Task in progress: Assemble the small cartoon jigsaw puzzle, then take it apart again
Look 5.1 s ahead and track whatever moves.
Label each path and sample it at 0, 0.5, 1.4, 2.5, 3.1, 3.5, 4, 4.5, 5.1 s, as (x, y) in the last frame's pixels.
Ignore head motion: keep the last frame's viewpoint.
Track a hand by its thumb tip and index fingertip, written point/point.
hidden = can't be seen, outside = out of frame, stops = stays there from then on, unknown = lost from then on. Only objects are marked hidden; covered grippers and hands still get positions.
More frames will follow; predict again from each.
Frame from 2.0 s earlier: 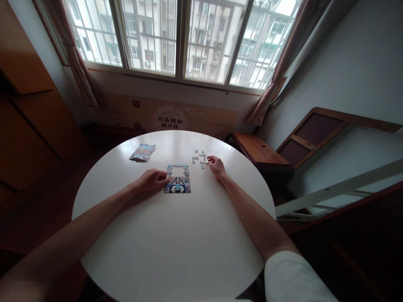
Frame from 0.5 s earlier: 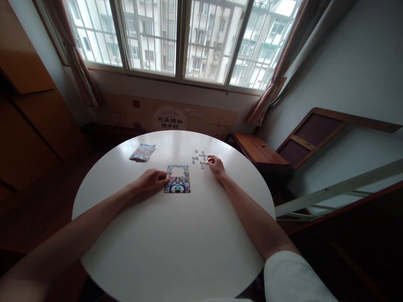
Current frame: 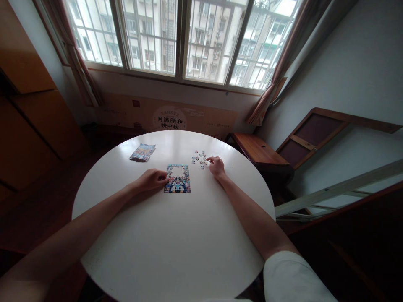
right hand: (213, 163)/(206, 160) (213, 163)/(207, 160) (213, 162)/(206, 160) (212, 162)/(206, 160) (212, 163)/(206, 159) (212, 163)/(208, 157) (212, 163)/(212, 151) (212, 164)/(209, 154) (212, 165)/(208, 154)

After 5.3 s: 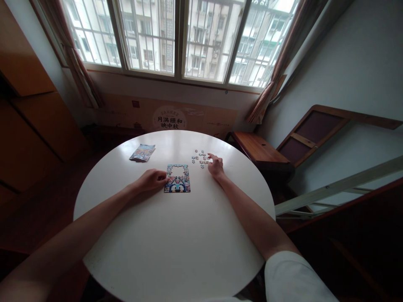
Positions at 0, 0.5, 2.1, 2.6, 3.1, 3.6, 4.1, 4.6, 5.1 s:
small jigsaw piece: (204, 155) (204, 155) (205, 151) (183, 160) (177, 170) (176, 172) stops
right hand: (211, 164)/(207, 154) (210, 163)/(207, 154) (203, 152)/(205, 150) (183, 159)/(182, 157) (177, 169)/(177, 170) (176, 173)/(176, 173) stops

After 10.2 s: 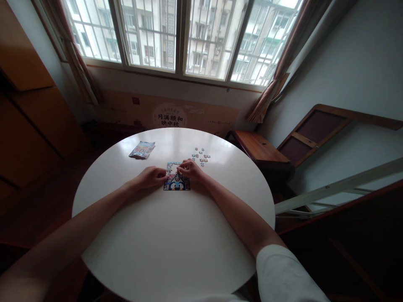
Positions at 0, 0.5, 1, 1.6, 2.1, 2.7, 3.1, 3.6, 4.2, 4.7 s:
right hand: (178, 168)/(177, 172) (183, 160)/(183, 167) (185, 159)/(185, 165) (193, 157)/(189, 147) (214, 155)/(210, 146) (212, 156)/(208, 150) (211, 157)/(206, 153) (214, 158)/(211, 150) stops

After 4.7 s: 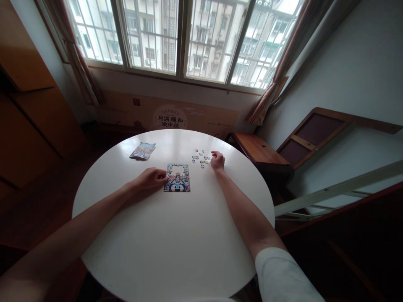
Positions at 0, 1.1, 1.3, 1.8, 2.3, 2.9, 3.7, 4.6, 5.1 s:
right hand: (215, 160)/(211, 153) (212, 159)/(209, 152) (211, 159)/(208, 152) (210, 159)/(208, 154) (209, 159)/(206, 155) (208, 159)/(205, 155) (202, 162)/(197, 154) (199, 161)/(198, 159) (198, 162)/(198, 161)

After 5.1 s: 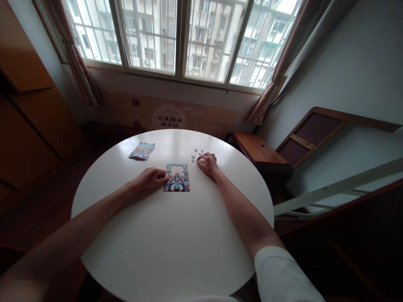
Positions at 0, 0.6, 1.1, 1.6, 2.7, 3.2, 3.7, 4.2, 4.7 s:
small jigsaw piece: (196, 159) (196, 159) (194, 160) (173, 166) (173, 171) stops
right hand: (198, 161)/(197, 161) (196, 162)/(197, 161) (194, 161)/(194, 160) (175, 167)/(173, 165) (173, 171)/(172, 172) (181, 166)/(177, 165) (179, 172)/(173, 176) stops

